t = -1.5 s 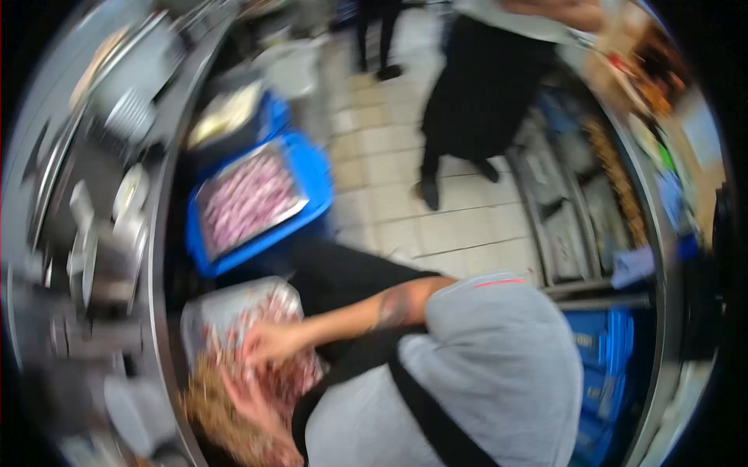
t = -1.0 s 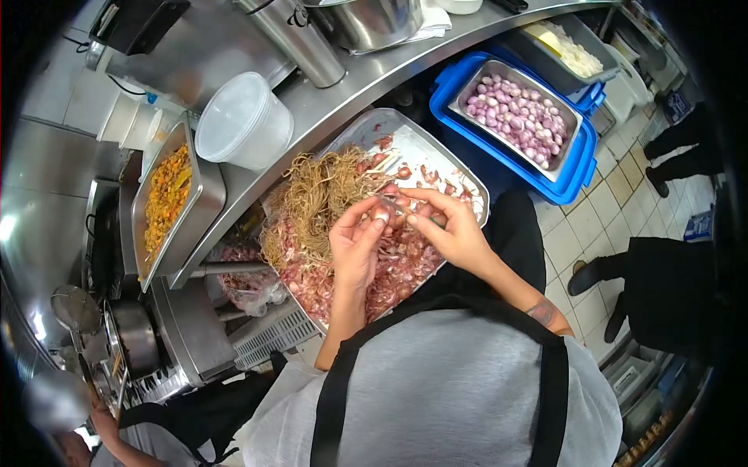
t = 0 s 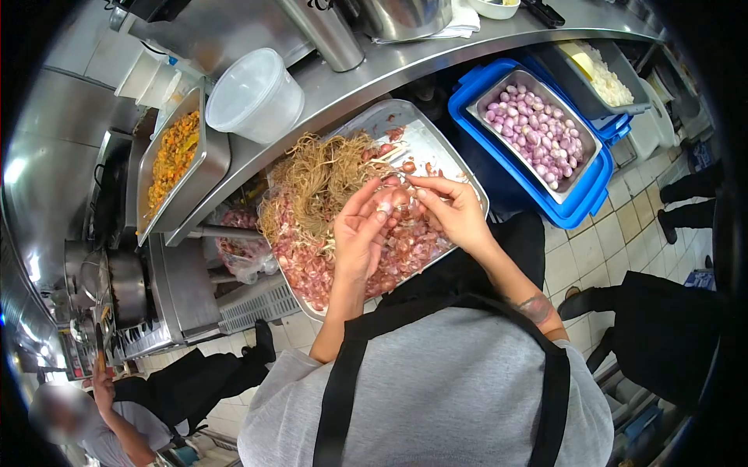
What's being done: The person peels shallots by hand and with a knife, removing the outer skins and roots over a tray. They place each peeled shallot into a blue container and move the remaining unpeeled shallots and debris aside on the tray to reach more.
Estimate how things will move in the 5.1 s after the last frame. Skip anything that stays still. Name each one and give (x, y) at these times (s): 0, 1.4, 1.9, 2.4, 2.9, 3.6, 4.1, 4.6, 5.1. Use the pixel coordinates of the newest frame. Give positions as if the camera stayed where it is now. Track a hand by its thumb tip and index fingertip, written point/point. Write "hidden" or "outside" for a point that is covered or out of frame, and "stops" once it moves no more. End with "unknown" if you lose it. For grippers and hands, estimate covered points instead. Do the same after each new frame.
small green-handled knife: (418, 193) (423, 203) (431, 202) (426, 215) (425, 219) (435, 213) (447, 225) (443, 221) (446, 213)
small shallot: (385, 204) (409, 205) (401, 199) (399, 207) (402, 207) (411, 206) (409, 207) (417, 208) (420, 206)
left hand: (385, 209)/(378, 180) (409, 216)/(401, 192) (402, 208)/(396, 183) (398, 210)/(395, 195) (403, 209)/(401, 190) (411, 216)/(404, 189) (406, 219)/(399, 191) (419, 216)/(407, 187) (415, 212)/(407, 184)
right hand: (420, 194)/(409, 182) (428, 213)/(416, 195) (431, 217)/(421, 196) (428, 221)/(417, 205) (433, 228)/(421, 202) (440, 212)/(425, 199) (445, 205)/(429, 197) (445, 221)/(429, 203) (446, 206)/(434, 193)

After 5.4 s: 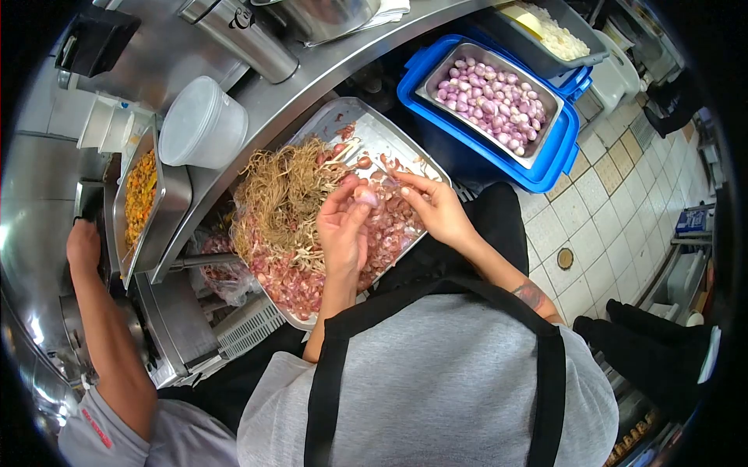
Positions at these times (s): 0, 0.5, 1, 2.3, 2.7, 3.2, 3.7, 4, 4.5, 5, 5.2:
small green-handled knife: (404, 188) (395, 187) (387, 209) (377, 211) (397, 187) (386, 210) (399, 202) (393, 199) (381, 211) (387, 215) (391, 206)
small shallot: (366, 196) (356, 195) (360, 198) (360, 208) (364, 203) (360, 205) (364, 207) (363, 207) (363, 212) (367, 209) (368, 208)
left hand: (362, 204)/(352, 181) (362, 206)/(347, 184) (366, 208)/(348, 189) (365, 216)/(352, 199) (365, 211)/(352, 187) (366, 215)/(355, 192) (367, 218)/(355, 194) (368, 217)/(355, 190) (370, 219)/(359, 198) (371, 216)/(349, 185) (372, 217)/(354, 184)
right hand: (405, 194)/(397, 179) (401, 197)/(387, 173) (390, 213)/(376, 191) (385, 219)/(370, 195) (398, 191)/(386, 175) (390, 218)/(376, 193) (400, 199)/(383, 187) (397, 207)/(385, 186) (391, 218)/(376, 197) (391, 220)/(374, 195) (397, 214)/(380, 200)

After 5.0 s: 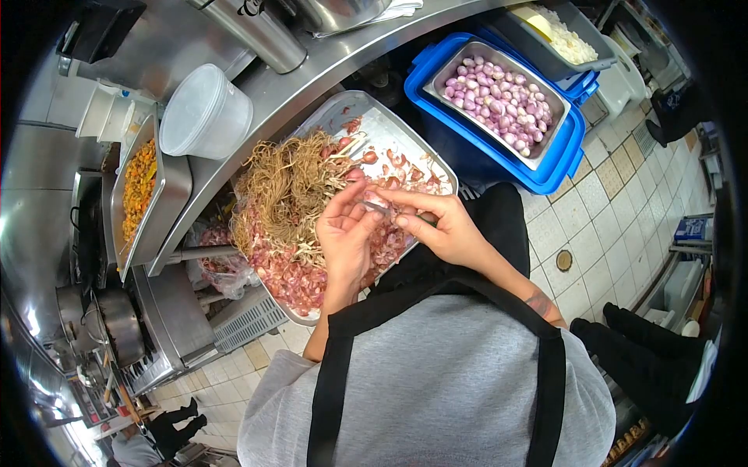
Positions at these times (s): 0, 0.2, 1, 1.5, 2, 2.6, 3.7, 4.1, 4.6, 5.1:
small green-handled knife: (397, 212) (400, 204) (395, 213) hidden hidden hidden (374, 233) (359, 228) (362, 216) (378, 186)
small shallot: (375, 205) (377, 205) (375, 211) (383, 190) hidden hidden hidden hidden hidden hidden
small shallot: hidden hidden hidden hidden hidden hidden (313, 226) (321, 220) (331, 214) (343, 193)
left hand: (379, 213)/(358, 180) (380, 214)/(362, 180) (381, 219)/(369, 185) (384, 197)/(380, 175) (497, 100)/(479, 64) (359, 181)/(363, 172) (320, 219)/(311, 217) (329, 216)/(320, 212) (339, 214)/(331, 207) (345, 201)/(336, 181)
right hand: (401, 218)/(385, 192) (406, 212)/(390, 197) (407, 220)/(390, 200) (433, 193)/(425, 172) (436, 212)/(418, 191) (436, 195)/(433, 176) (353, 215)/(345, 221) (344, 217)/(335, 212) (348, 206)/(346, 209) (379, 197)/(364, 179)

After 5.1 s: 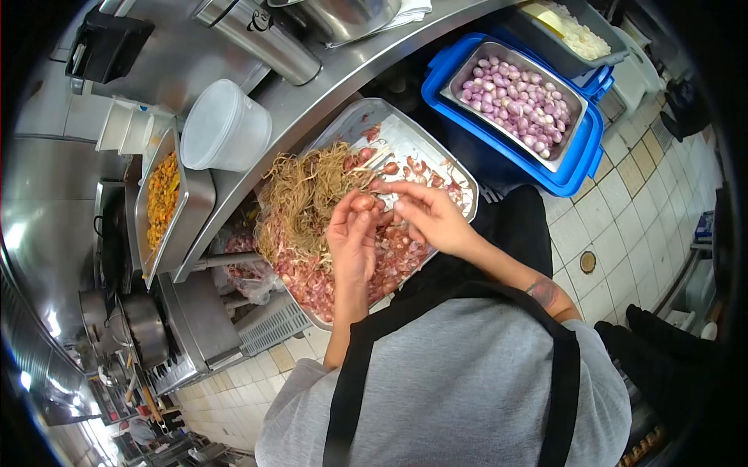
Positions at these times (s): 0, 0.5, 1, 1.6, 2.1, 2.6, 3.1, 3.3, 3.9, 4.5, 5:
small green-handled knife: (397, 196) (402, 227) (400, 219) (424, 184) (403, 225) (421, 199) (413, 221) (411, 222) (413, 224) (405, 224) (412, 211)
small shallot: (363, 203) (375, 216) (386, 221) (388, 216) (384, 222) (388, 219) (384, 216) (384, 219) (384, 217) (384, 223) (415, 247)
left hand: (365, 212)/(357, 192) (379, 225)/(361, 203) (392, 232)/(375, 203) (392, 226)/(380, 193) (390, 229)/(377, 200) (390, 227)/(382, 199) (387, 221)/(378, 192) (388, 223)/(379, 195) (390, 221)/(377, 190) (394, 229)/(381, 197) (388, 211)/(381, 187)
right hand: (398, 208)/(383, 189) (406, 237)/(387, 209) (410, 227)/(399, 217) (426, 197)/(420, 177) (416, 230)/(396, 211) (425, 204)/(409, 191) (417, 233)/(400, 204) (417, 229)/(400, 207) (415, 233)/(399, 203) (415, 231)/(398, 207) (419, 209)/(402, 197)

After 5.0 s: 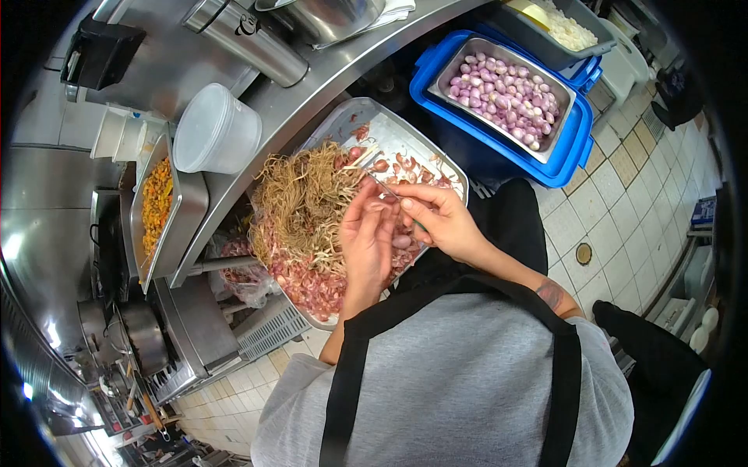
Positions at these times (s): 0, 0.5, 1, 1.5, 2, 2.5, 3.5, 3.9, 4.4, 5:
small green-handled knife: (401, 204) (418, 191) (422, 187) (406, 205) (408, 207) (398, 209) (396, 214) (418, 186) (400, 212) (417, 189)
small shallot: (401, 242) (401, 242) (402, 233) (379, 206) (374, 199) (375, 203) (366, 193) (372, 196) (371, 194) (379, 203)
left hand: (378, 206)/(370, 183) (388, 225)/(388, 217) (406, 241)/(403, 228) (385, 222)/(376, 194) (379, 215)/(366, 185) (383, 217)/(368, 190) (365, 208)/(356, 186) (367, 207)/(364, 183) (376, 207)/(362, 186) (384, 218)/(374, 193)
right hand: (408, 202)/(390, 191) (424, 197)/(417, 184) (428, 197)/(417, 181) (413, 214)/(394, 199) (409, 219)/(395, 193) (409, 221)/(389, 200) (404, 223)/(386, 197) (422, 195)/(406, 178) (407, 220)/(390, 192) (415, 197)/(401, 180)

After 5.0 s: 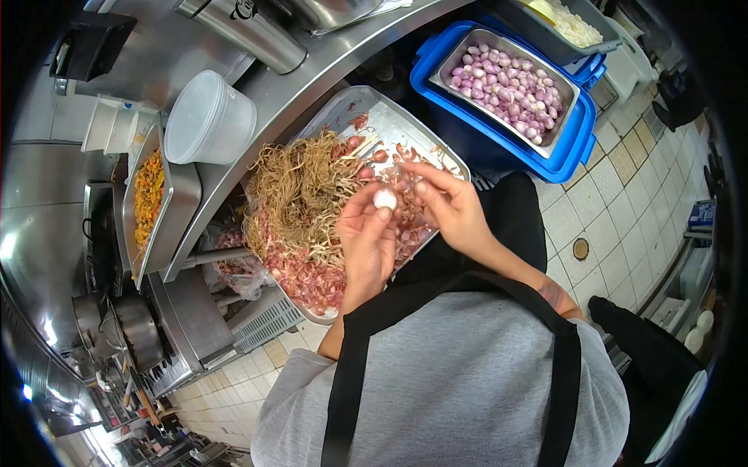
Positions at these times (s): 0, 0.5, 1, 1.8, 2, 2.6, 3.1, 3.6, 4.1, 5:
small green-handled knife: (421, 182) (403, 210) (415, 195) (409, 212) (408, 205) (404, 214) (403, 205) (410, 195) (397, 211) (410, 202)
left hand: (386, 212)/(375, 185) (385, 206)/(371, 178) (387, 209)/(372, 178) (388, 214)/(375, 184) (389, 219)/(379, 190) (380, 209)/(364, 184) (382, 217)/(364, 193) (374, 206)/(362, 180) (371, 208)/(359, 190) (378, 213)/(366, 186)
right hand: (419, 190)/(404, 172) (410, 217)/(394, 187) (419, 205)/(400, 177) (414, 215)/(394, 189) (417, 213)/(396, 192) (410, 221)/(390, 190) (412, 214)/(392, 191) (415, 203)/(396, 177) (408, 222)/(387, 190) (414, 205)/(396, 178)

